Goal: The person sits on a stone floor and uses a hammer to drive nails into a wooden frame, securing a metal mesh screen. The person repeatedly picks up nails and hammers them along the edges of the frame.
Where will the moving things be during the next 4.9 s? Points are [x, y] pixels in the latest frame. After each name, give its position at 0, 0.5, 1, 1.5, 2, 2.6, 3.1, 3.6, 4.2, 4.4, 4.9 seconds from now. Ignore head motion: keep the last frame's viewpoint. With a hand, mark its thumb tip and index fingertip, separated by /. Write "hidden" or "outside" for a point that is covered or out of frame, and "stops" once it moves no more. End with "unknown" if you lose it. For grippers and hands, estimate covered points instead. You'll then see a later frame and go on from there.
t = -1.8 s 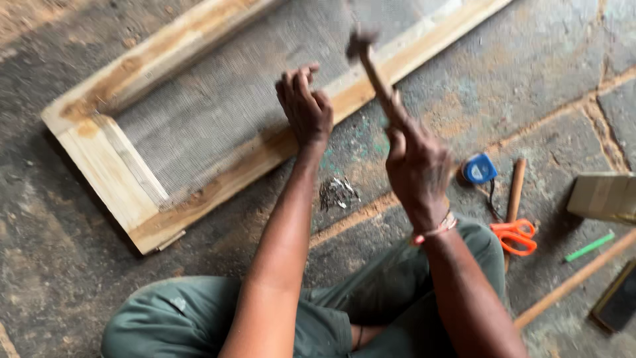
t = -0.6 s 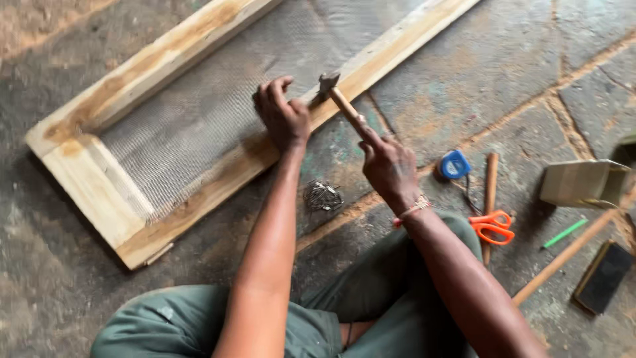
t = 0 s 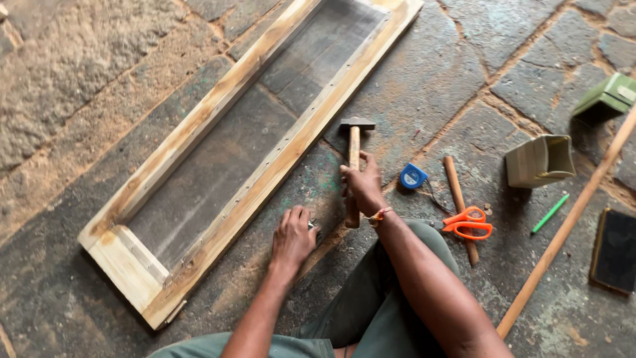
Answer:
hammer with wooden handle: [354, 167] [355, 172] [354, 175] [356, 171] [356, 171] [356, 171] [356, 171] [375, 165] [329, 158] [285, 195] [277, 199]
wooden frame with mesh screen: [260, 117] [260, 117] [260, 117] [260, 117] [260, 117] [245, 150] [239, 185] stops
left hand: [316, 229]/[308, 211] [309, 224]/[307, 226] [295, 211]/[294, 206] [158, 241]/[152, 241] [85, 354]/outside outside [190, 217]/[192, 216] [253, 187]/[252, 184] [249, 193]/[244, 185] [249, 196]/[240, 185] [251, 192]/[235, 185]
right hand: [343, 168]/[357, 152] [340, 179]/[358, 170] [347, 185]/[361, 175] [355, 161]/[374, 149] [380, 57]/[393, 54] [376, 71]/[394, 52] [367, 156]/[390, 154] [372, 164]/[377, 166] [338, 177]/[333, 156] [301, 211]/[291, 188] [291, 214]/[277, 193]

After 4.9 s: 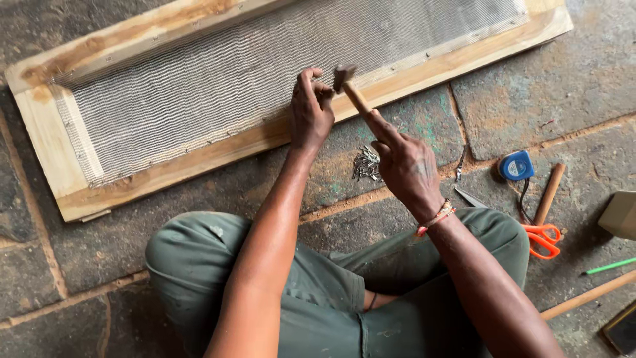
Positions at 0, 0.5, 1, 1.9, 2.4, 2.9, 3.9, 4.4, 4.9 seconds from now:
hammer with wooden handle: [376, 121] [374, 104] [371, 119] [368, 121] [393, 121] [461, 122] [478, 127] [505, 109] [507, 104]
left hand: [327, 89]/[318, 72] [308, 94]/[300, 68] [306, 105]/[299, 71] [307, 102]/[299, 72] [321, 93]/[328, 71] [360, 130]/[361, 138] [374, 129]/[377, 123] [458, 15]/[451, 17] [446, 24]/[438, 30]
right hand: [376, 144]/[375, 113] [370, 136]/[375, 108] [372, 139]/[372, 110] [375, 142]/[367, 114] [392, 137]/[394, 110] [459, 117]/[468, 100] [479, 113]/[484, 102] [505, 96]/[509, 88] [500, 93]/[518, 80]

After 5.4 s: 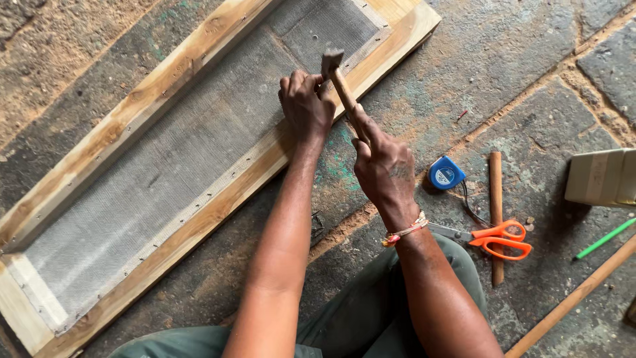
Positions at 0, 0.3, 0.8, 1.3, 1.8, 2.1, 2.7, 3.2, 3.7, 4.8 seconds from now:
hammer with wooden handle: [356, 115] [352, 117] [369, 122] [376, 118] [361, 123] [378, 129] [368, 120] [378, 105] [396, 137] [400, 145]
left hand: [325, 79]/[320, 90] [321, 84]/[320, 86] [317, 95]/[308, 82] [293, 105]/[280, 89] [286, 106]/[274, 91] [288, 101]/[277, 86] [285, 102]/[272, 87] [287, 98]/[277, 89] [201, 149]/[173, 137] [46, 317]/[46, 351]
right hand: [357, 138]/[359, 107] [357, 140]/[351, 111] [372, 141]/[372, 106] [368, 145]/[365, 115] [361, 149]/[355, 119] [370, 140]/[363, 113] [371, 149]/[363, 123] [367, 148]/[361, 123] [381, 146]/[404, 133] [300, 187]/[325, 140]

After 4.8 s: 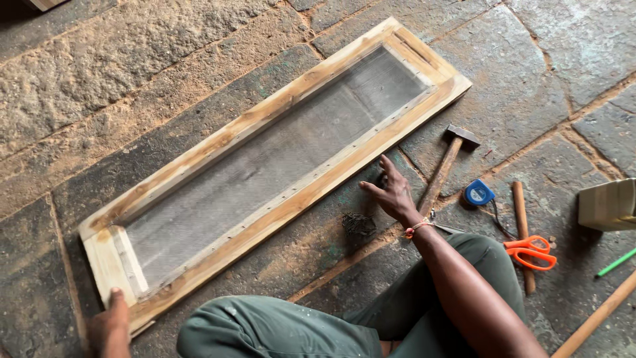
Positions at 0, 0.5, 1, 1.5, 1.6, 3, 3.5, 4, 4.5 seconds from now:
wooden frame with mesh screen: [280, 164] [300, 148] [313, 129] [307, 120] [312, 118] [283, 180] [275, 152] [276, 157] [267, 160]
left hand: [118, 285]/[104, 322] [147, 280]/[130, 315] [162, 278]/[174, 283] [139, 251]/[155, 242] [145, 252]/[155, 242] [383, 279]/[381, 267] [310, 182]/[274, 160] [299, 177]/[266, 157] [214, 189]/[191, 198]
right hand: [362, 186]/[384, 153] [349, 187]/[370, 158] [353, 186]/[363, 160] [350, 185]/[361, 154] [344, 181]/[361, 151] [401, 296]/[376, 279] [388, 288]/[366, 271] [386, 288]/[365, 272] [387, 284]/[370, 268]

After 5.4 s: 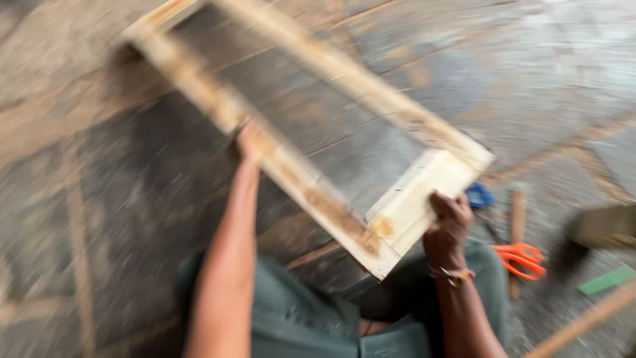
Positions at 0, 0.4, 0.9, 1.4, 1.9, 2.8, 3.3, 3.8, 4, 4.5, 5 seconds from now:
hammer with wooden handle: [453, 155] [453, 155] [453, 155] [453, 155] [453, 155] [453, 155] [453, 155] [453, 155] [453, 155] [463, 148] [396, 127]
wooden frame with mesh screen: [298, 114] [204, 158] [198, 156] [226, 162] stops
left hand: [245, 123]/[242, 125] [234, 159]/[240, 157] [236, 173]/[244, 172] [293, 164]/[295, 168] [350, 180]/[351, 177] [341, 125]/[339, 131] [345, 129]/[340, 135] [343, 132]/[339, 137] [343, 132]/[339, 137] [346, 129]/[341, 135] [339, 133]/[337, 137]
right hand: [439, 199]/[439, 193] [444, 155]/[418, 150] [385, 180]/[384, 172] [378, 184]/[382, 185] [361, 186]/[366, 180] [391, 148]/[396, 153] [398, 143]/[401, 149] [401, 142]/[406, 148] [405, 144]/[409, 150] [441, 163]/[458, 159] [398, 152]/[397, 125]

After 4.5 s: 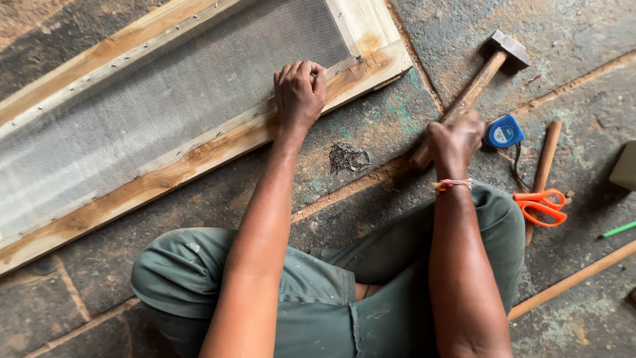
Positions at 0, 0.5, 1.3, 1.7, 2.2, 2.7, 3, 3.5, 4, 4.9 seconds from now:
hammer with wooden handle: [469, 97] [400, 82] [375, 95] [382, 93] [382, 85] [389, 85] [384, 86] [387, 122] [458, 112] [460, 103]
left hand: [323, 69]/[317, 77] [314, 76]/[312, 81] [319, 76]/[314, 79] [300, 78]/[295, 65] [295, 85]/[287, 66] [296, 88]/[287, 67] [296, 86]/[285, 66] [294, 88]/[286, 66] [292, 83]/[285, 68] [380, 149]/[374, 155]
right hand: [440, 122]/[462, 117] [391, 129]/[395, 94] [374, 143]/[366, 107] [375, 140]/[373, 103] [371, 141]/[364, 108] [373, 121]/[350, 82] [382, 132]/[358, 93] [384, 154]/[371, 120] [431, 139]/[453, 115] [432, 135]/[462, 121]

